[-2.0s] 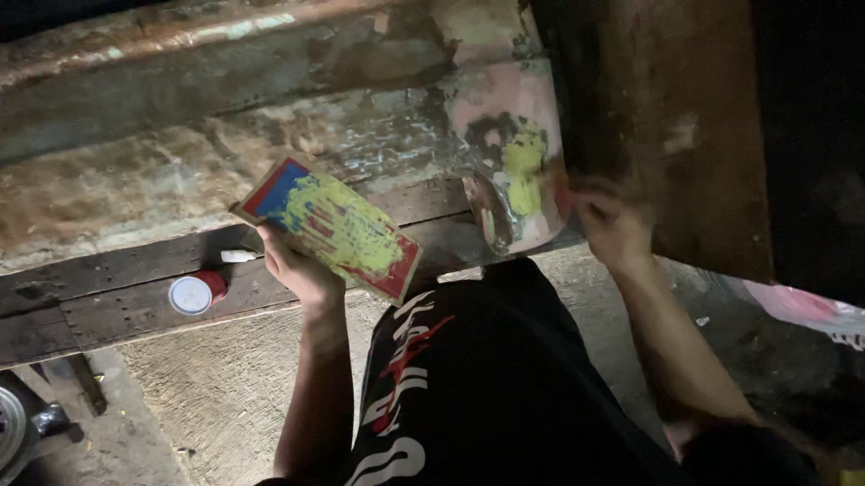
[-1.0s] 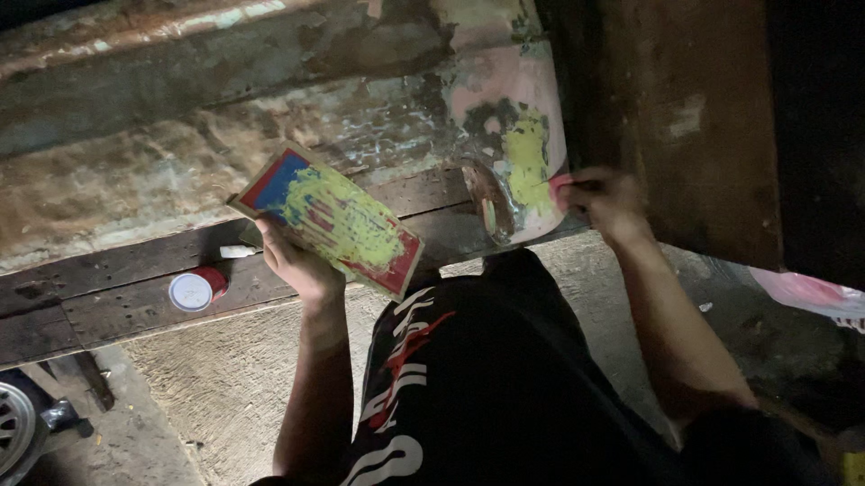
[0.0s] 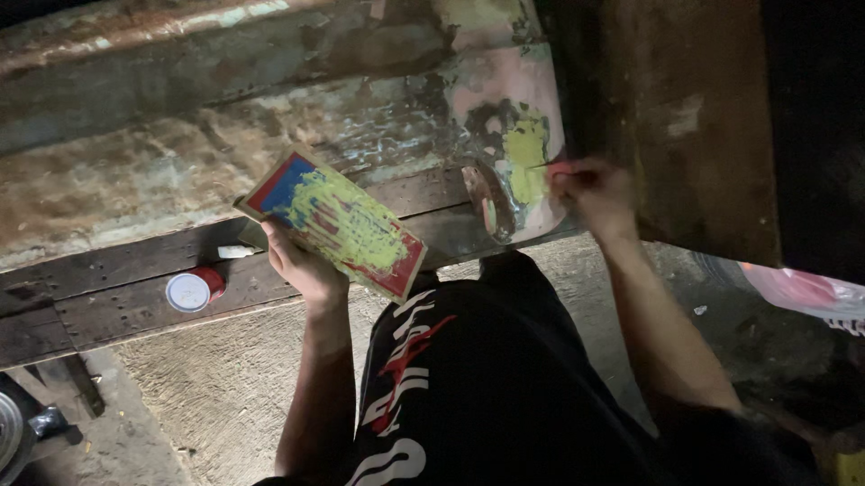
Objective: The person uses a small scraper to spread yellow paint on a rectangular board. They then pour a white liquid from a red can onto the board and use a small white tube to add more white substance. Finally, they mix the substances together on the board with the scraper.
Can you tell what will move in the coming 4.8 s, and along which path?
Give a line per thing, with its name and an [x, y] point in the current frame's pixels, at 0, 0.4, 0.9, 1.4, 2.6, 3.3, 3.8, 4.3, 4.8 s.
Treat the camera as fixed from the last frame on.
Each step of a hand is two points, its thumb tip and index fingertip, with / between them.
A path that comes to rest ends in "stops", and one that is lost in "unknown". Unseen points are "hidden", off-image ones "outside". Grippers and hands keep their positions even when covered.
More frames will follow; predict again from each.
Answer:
red and blue rectangular mixing board: [334, 223] [334, 223] [330, 225] [335, 225] [333, 227] [345, 198] [358, 230] [358, 242] [361, 238]
small red scraper: [549, 177] [538, 169] [540, 165] [545, 167] [549, 200] [580, 174] [528, 156] [526, 190] [569, 165]
left hand: [265, 231]/[289, 208] [261, 230]/[285, 205] [259, 230]/[284, 205] [262, 227]/[290, 204] [262, 229]/[282, 208] [270, 216]/[291, 183] [291, 256]/[305, 218] [295, 276]/[307, 239] [297, 268]/[308, 231]
right hand: [557, 176]/[559, 171] [547, 166]/[552, 158] [551, 162]/[551, 156] [561, 166]/[559, 163] [559, 211]/[557, 209] [594, 186]/[601, 178] [548, 167]/[545, 163] [526, 205]/[527, 198] [580, 178]/[588, 168]

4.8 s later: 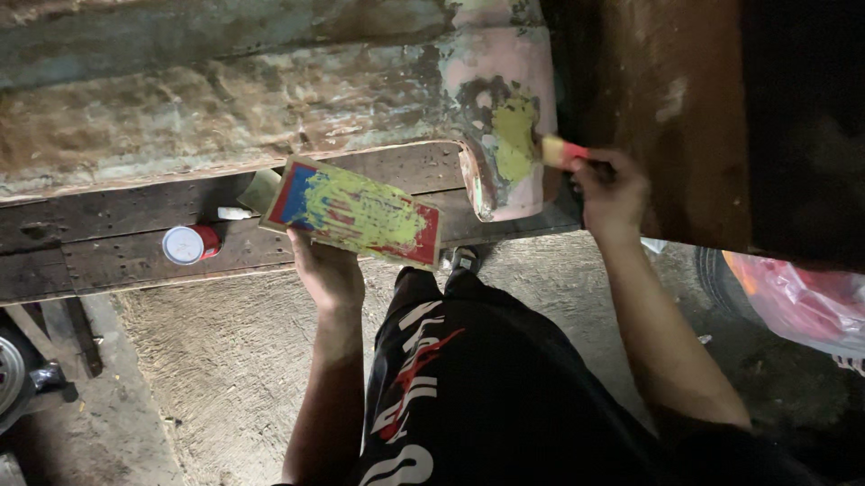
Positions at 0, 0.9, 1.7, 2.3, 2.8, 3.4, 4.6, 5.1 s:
red and blue rectangular mixing board: [354, 212] [357, 208] [360, 191] [376, 170] [372, 171] [356, 182] stops
small red scraper: [564, 154] [554, 176] [591, 137] [551, 159] [547, 148] [538, 160] [559, 138] [558, 162]
left hand: [288, 235]/[302, 201] [290, 226]/[307, 194] [293, 210]/[308, 179] [307, 188]/[329, 158] [302, 192]/[323, 161] [288, 207]/[300, 175] [288, 207]/[305, 176] [285, 212]/[305, 181]
right hand: [574, 168]/[582, 158] [568, 179]/[567, 173] [598, 142]/[606, 130] [563, 176]/[551, 164] [563, 166]/[562, 152] [557, 182]/[552, 175] [563, 143]/[569, 141] [556, 171]/[558, 168]

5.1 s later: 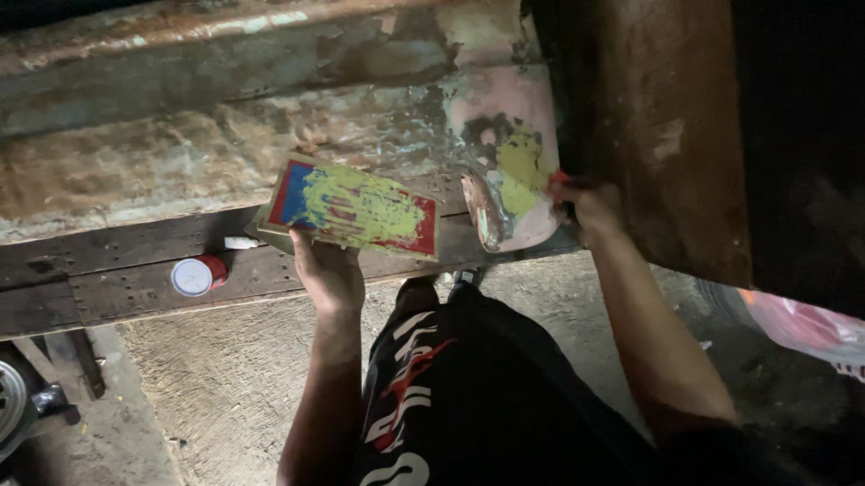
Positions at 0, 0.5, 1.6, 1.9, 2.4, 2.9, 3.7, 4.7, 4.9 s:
red and blue rectangular mixing board: [353, 207] [360, 196] [406, 175] [404, 174] [404, 176] [402, 178] [409, 185] [459, 198] [457, 195]
small red scraper: [554, 181] [558, 166] [553, 164] [562, 188] [551, 157] [556, 170] [562, 200] [494, 179] [497, 196]
left hand: [289, 235]/[308, 204] [297, 223]/[313, 191] [344, 161]/[370, 160] [341, 161]/[367, 159] [341, 159]/[368, 155] [340, 161]/[364, 155] [349, 165]/[369, 167] [401, 144]/[423, 133] [400, 145]/[422, 133]
right hand: [552, 189]/[554, 186] [560, 174]/[563, 170] [575, 169]/[571, 168] [568, 185]/[575, 184] [551, 160]/[554, 157] [569, 178]/[567, 183] [563, 201]/[565, 200] [516, 192]/[494, 175] [518, 205]/[491, 193]

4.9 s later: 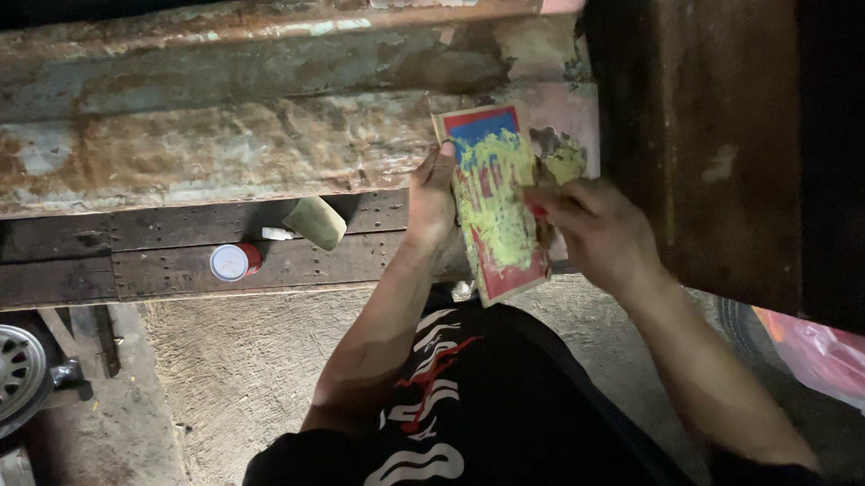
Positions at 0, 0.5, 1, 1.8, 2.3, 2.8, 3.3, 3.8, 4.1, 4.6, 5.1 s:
red and blue rectangular mixing board: [493, 201] [479, 187] [486, 185] [505, 220] [500, 205] [500, 218] [494, 202] [509, 213] [513, 214] [507, 206] [499, 195]
small red scraper: [535, 205] [566, 207] [522, 218] [564, 160] [538, 191] [547, 193] [533, 228] [551, 188] [543, 196] [521, 214] [546, 205]
left hand: [446, 147]/[467, 139] [431, 145]/[449, 142] [438, 151]/[460, 149] [470, 171]/[485, 179] [471, 164]/[481, 165] [468, 166]/[485, 170] [449, 158]/[468, 153] [461, 160]/[481, 153] [462, 161]/[486, 153] [462, 158]/[479, 152] [452, 151]/[467, 147]
right hand: [554, 216]/[530, 202] [589, 219]/[582, 208] [535, 234]/[530, 222] [577, 160]/[577, 147] [545, 198]/[545, 186] [556, 194]/[555, 181] [543, 230]/[549, 222] [560, 189]/[559, 174] [555, 198]/[558, 186] [536, 214]/[534, 205] [558, 213]/[556, 203]

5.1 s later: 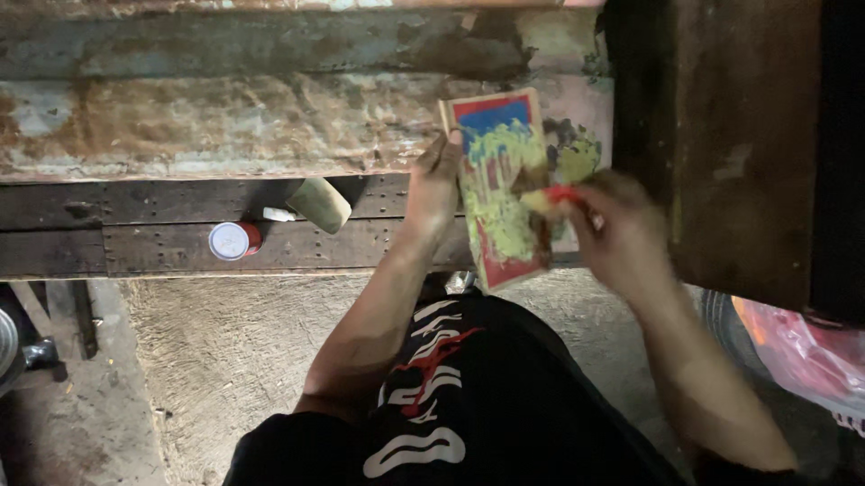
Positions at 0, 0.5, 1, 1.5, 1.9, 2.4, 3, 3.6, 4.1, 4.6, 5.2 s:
red and blue rectangular mixing board: [499, 188] [512, 205] [523, 204] [487, 173] [469, 171] [460, 161] [477, 180] [500, 197] [491, 185] [489, 201] [487, 207]
small red scraper: [549, 198] [534, 188] [506, 185] [511, 193] [510, 189] [508, 189] [523, 181] [506, 155] [566, 137] [543, 157] [544, 165]
left hand: [454, 141]/[468, 139] [472, 152]/[509, 157] [477, 138]/[516, 162] [433, 137]/[481, 136] [415, 171]/[451, 153] [410, 179]/[435, 156] [422, 196]/[447, 176] [449, 184]/[486, 177] [440, 166]/[479, 169] [433, 155]/[473, 163] [433, 147]/[483, 142]
right hand: [560, 207]/[558, 196] [541, 191]/[540, 176] [516, 189]/[513, 168] [523, 200]/[517, 186] [521, 192]/[521, 180] [515, 196]/[514, 189] [532, 185]/[527, 178] [516, 152]/[519, 135] [578, 132]/[581, 122] [550, 156]/[549, 138] [557, 161]/[560, 142]

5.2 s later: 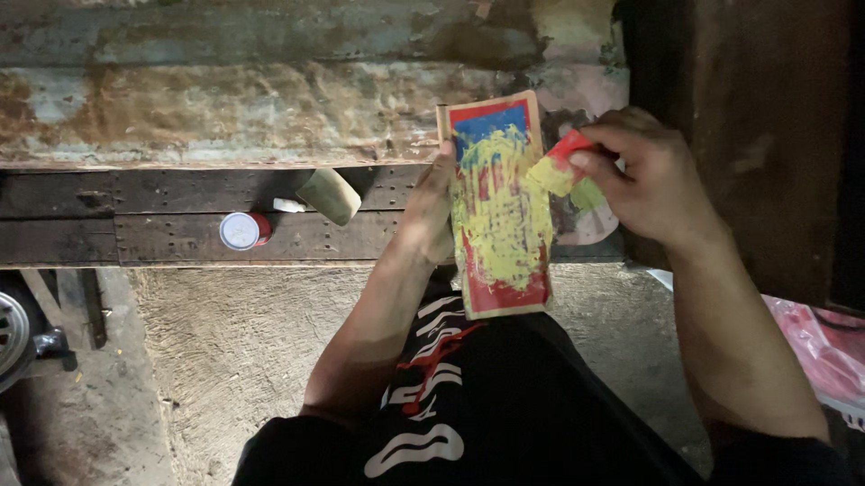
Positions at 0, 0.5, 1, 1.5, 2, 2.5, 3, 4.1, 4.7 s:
red and blue rectangular mixing board: [499, 204] [502, 209] [500, 205] [495, 195] [480, 183] [419, 179] [398, 156] [386, 151] [384, 151]
small red scraper: [558, 162] [565, 172] [559, 194] [579, 182] [560, 202] [657, 175] [592, 194] [564, 213] [564, 220]
left hand: [446, 142]/[495, 138] [452, 147]/[503, 148] [448, 142]/[489, 141] [437, 144]/[476, 135] [417, 138]/[458, 135] [364, 152]/[384, 140] [344, 146]/[364, 125] [328, 141]/[353, 122] [328, 140]/[353, 122]
right hand: [571, 159]/[575, 139] [579, 167]/[574, 157] [570, 208]/[575, 192] [593, 180]/[597, 175] [576, 201]/[579, 190] [667, 189]/[668, 177] [608, 218]/[607, 199] [573, 229]/[568, 217] [575, 237]/[569, 225]

